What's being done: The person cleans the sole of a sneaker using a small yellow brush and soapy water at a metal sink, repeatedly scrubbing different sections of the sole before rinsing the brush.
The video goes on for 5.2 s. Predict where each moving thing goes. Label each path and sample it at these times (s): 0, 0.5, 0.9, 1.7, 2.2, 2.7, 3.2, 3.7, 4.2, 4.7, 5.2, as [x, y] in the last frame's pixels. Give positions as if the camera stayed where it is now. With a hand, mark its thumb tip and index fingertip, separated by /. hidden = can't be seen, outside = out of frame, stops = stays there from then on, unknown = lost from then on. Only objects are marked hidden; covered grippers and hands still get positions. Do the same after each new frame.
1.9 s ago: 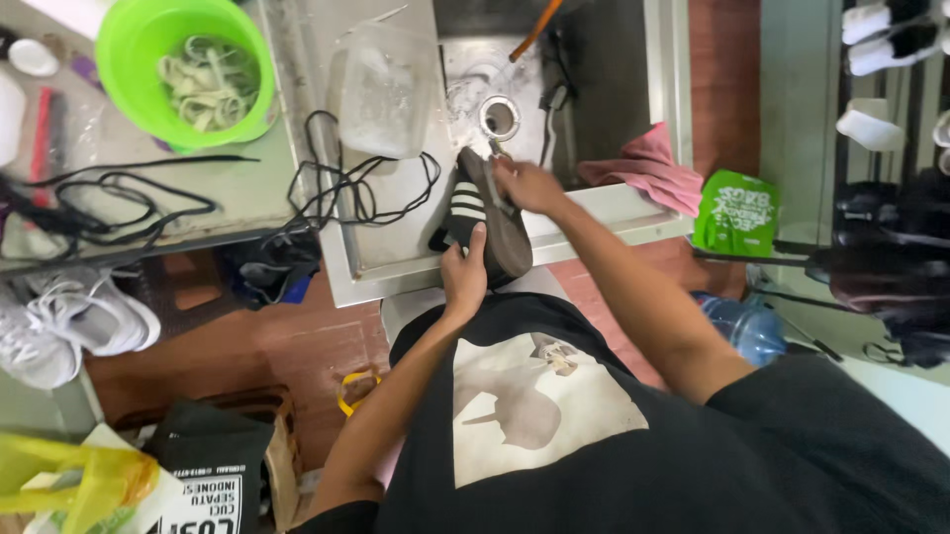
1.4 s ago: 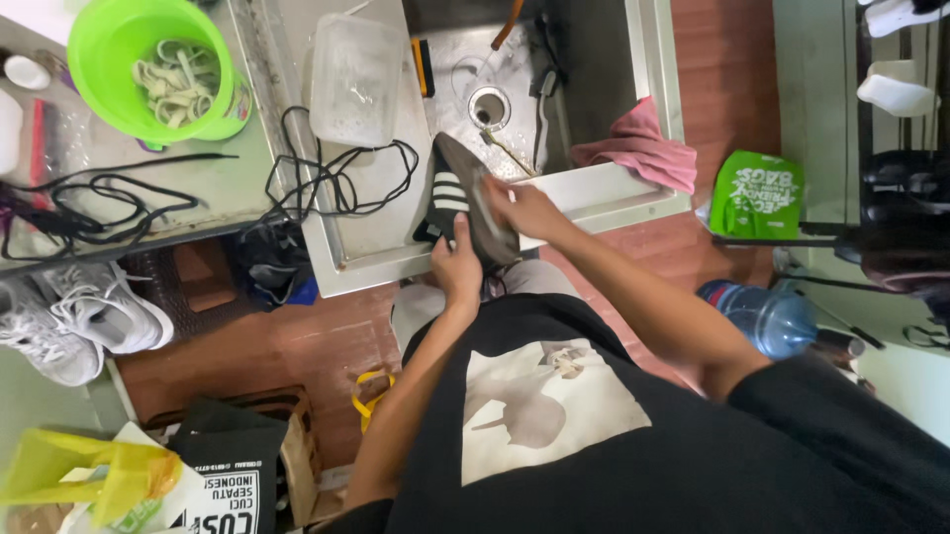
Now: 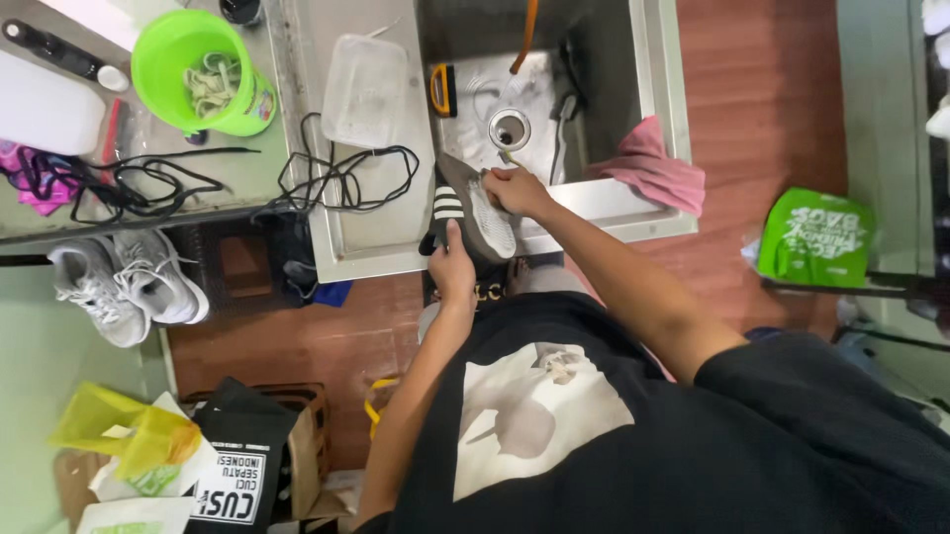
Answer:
black sneaker with white stripes: [472, 212] [463, 215] [460, 221] [456, 220] [454, 224] [459, 225] [458, 227] [453, 228] [459, 233] [461, 220] [459, 225]
wooden scrub brush: [488, 181] [488, 206] [475, 203] [477, 227] [483, 234] [464, 156] [455, 147] [466, 174] [464, 182] [474, 212] [482, 266]
left hand: [457, 221]/[463, 240] [435, 232]/[444, 245] [439, 230]/[448, 241] [439, 233]/[447, 246] [433, 236]/[444, 252] [432, 238]/[436, 259] [436, 237]/[443, 261] [436, 234]/[441, 261] [430, 240]/[440, 257] [440, 237]/[455, 254] [439, 243]/[453, 257]
right hand: [471, 177]/[483, 181] [465, 202]/[490, 207] [450, 198]/[473, 207] [451, 213]/[469, 219] [465, 239]/[473, 218] [452, 160]/[459, 146] [439, 156]/[441, 150] [468, 194]/[449, 165] [452, 187]/[457, 166] [442, 197]/[467, 201] [464, 266]/[479, 237]

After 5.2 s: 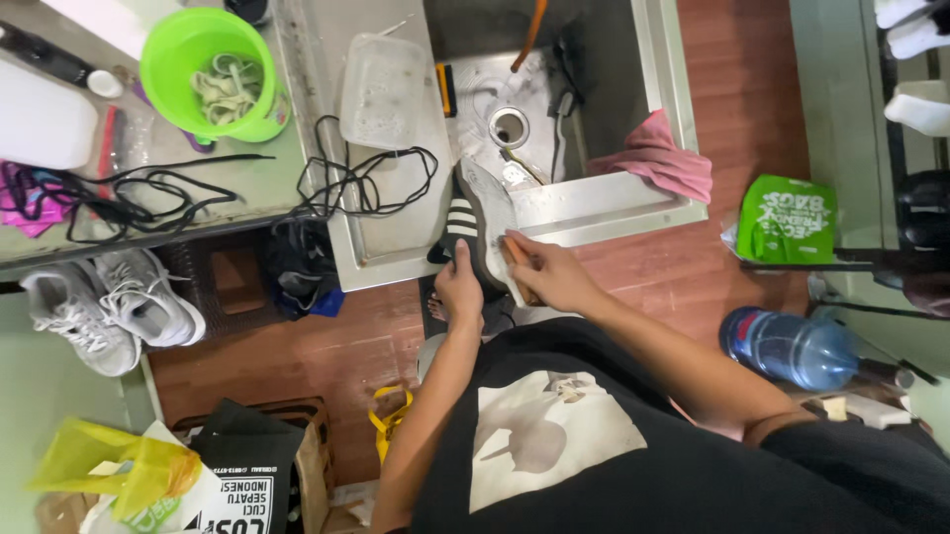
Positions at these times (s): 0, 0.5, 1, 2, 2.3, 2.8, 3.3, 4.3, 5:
black sneaker with white stripes: [478, 225] [475, 224] [466, 231] [465, 242] [469, 235] [472, 222] [489, 221] [488, 223] [484, 232]
wooden scrub brush: [518, 264] [512, 222] [502, 187] [490, 188] [473, 180] [501, 218] [509, 192] [539, 269] [506, 211]
left hand: [461, 245]/[473, 259] [453, 243]/[465, 256] [441, 243]/[451, 255] [431, 248]/[446, 265] [442, 239]/[442, 263] [452, 235]/[459, 252] [474, 239]/[480, 251] [473, 252]/[486, 261] [468, 238]/[470, 246]
right hand: [503, 266]/[509, 236] [491, 221]/[499, 205] [486, 183]/[493, 189] [492, 199]/[493, 197] [460, 186]/[462, 201] [494, 225]/[491, 201] [490, 192]/[499, 181] [529, 274]/[526, 244] [486, 205]/[487, 193]

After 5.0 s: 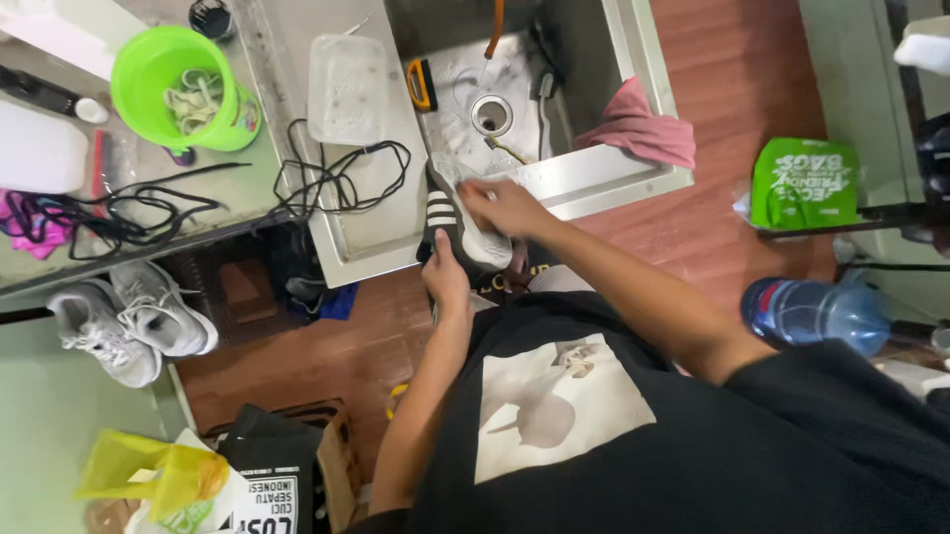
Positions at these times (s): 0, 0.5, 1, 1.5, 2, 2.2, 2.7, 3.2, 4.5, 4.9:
black sneaker with white stripes: [460, 225] [459, 217] [457, 215] [445, 227] [442, 234] [444, 237] [444, 231] [432, 225] [459, 244] [451, 240]
wooden scrub brush: [475, 202] [492, 258] [488, 212] [468, 176] [458, 182] [450, 193] [440, 138] [459, 134] [473, 52] [473, 52]
small yellow brush: [506, 151] [506, 151] [506, 151] [506, 151] [506, 151] [506, 151] [506, 151] [506, 151] [487, 73] [499, 69]
left hand: [442, 232]/[450, 240] [439, 240]/[451, 249] [435, 221]/[441, 235] [414, 232]/[427, 249] [408, 239]/[420, 253] [412, 237]/[423, 251] [405, 242]/[421, 254] [393, 232]/[410, 246] [383, 275]/[406, 271] [394, 255]/[421, 255]
right hand: [451, 196]/[459, 186] [476, 259]/[483, 232] [472, 207]/[484, 196] [446, 179]/[466, 169] [435, 185]/[451, 191] [428, 205]/[445, 197] [426, 137]/[442, 141] [450, 164]/[449, 171] [491, 79]/[494, 79] [501, 81]/[503, 90]

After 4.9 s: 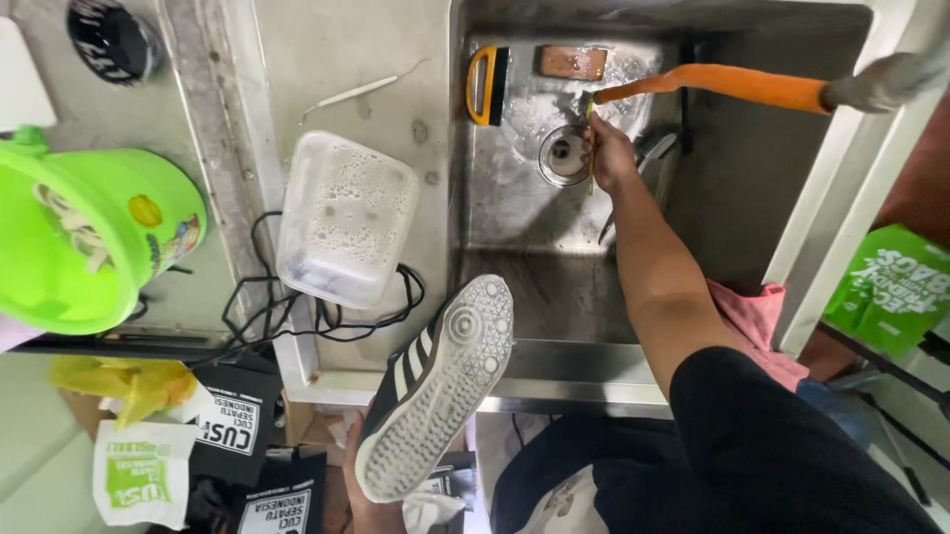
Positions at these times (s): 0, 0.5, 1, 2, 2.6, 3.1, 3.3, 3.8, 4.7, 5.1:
black sneaker with white stripes: [436, 386] [426, 381] [417, 381] [458, 329] [455, 342] [450, 341] [442, 345] [444, 346] [441, 336] [430, 349]
small yellow brush: [589, 131] [585, 174] [354, 224] [493, 516] outside [481, 518] [476, 501] [471, 507] [477, 524] [455, 461]
left hand: [360, 409]/[397, 388] [328, 431]/[372, 391] [332, 396]/[372, 363] [411, 322]/[411, 298] [419, 338]/[416, 312] [400, 332]/[407, 314] [403, 342]/[404, 317] [386, 342]/[397, 319] [381, 334]/[391, 314] [378, 344]/[387, 322]
right hand: [591, 111]/[587, 124] [592, 182]/[587, 163] [396, 201]/[406, 198] [509, 433]/[502, 401] [514, 467]/[505, 427] [503, 448]/[493, 413] [496, 426]/[489, 396] [490, 437]/[481, 403] [497, 452]/[484, 410] [479, 402]/[469, 376]

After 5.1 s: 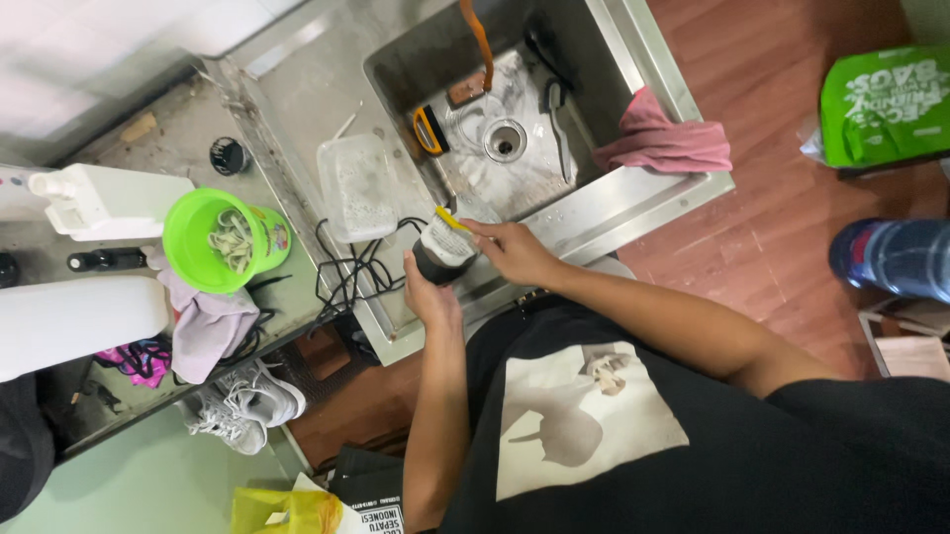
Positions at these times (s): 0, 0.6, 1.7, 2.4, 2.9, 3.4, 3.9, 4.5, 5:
small yellow brush: [451, 221] [484, 250] [480, 247] [484, 247] [453, 220] [481, 241] [473, 233] [479, 241] [473, 233]
right hand: [483, 237]/[466, 220] [511, 269]/[495, 253] [503, 265]/[488, 247] [514, 267]/[494, 247] [476, 237]/[461, 218] [505, 260]/[490, 245] [493, 246]/[479, 232] [502, 261]/[490, 243] [491, 248]/[485, 238]

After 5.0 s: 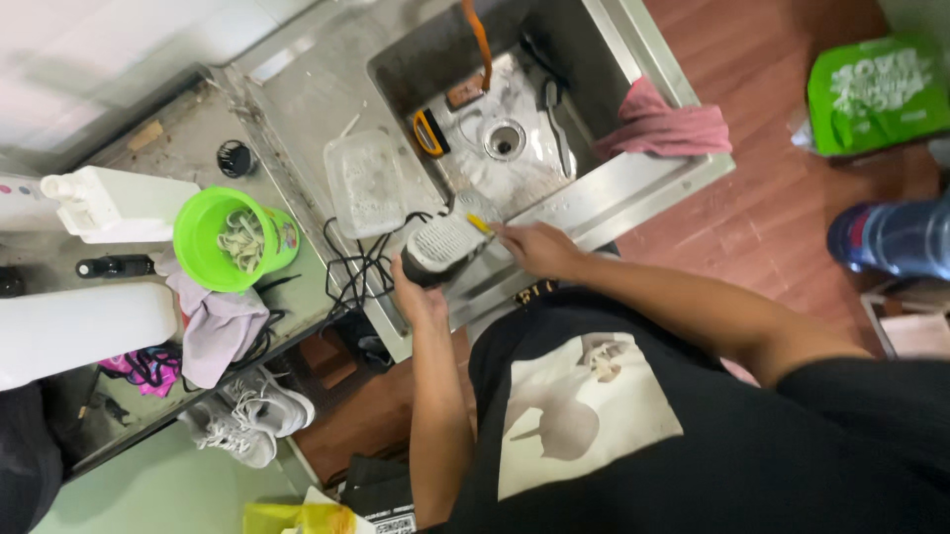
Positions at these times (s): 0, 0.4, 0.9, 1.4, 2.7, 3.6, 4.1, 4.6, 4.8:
small yellow brush: [481, 225] [472, 216] [475, 215] [495, 235] [465, 204] [470, 200] [502, 228] [499, 227] [472, 207]
left hand: [398, 246]/[412, 246] [397, 249]/[410, 249] [395, 246]/[409, 249] [397, 250]/[409, 254] [391, 249]/[405, 255] [393, 251]/[406, 256] [393, 256]/[407, 258] [393, 256]/[408, 259] [393, 268]/[414, 268]
right hand: [500, 239]/[492, 231] [494, 229]/[478, 214] [496, 233]/[482, 219] [520, 250]/[503, 235] [488, 221]/[473, 205] [492, 215]/[478, 203] [527, 241]/[512, 228] [515, 235]/[504, 228] [490, 220]/[479, 210]

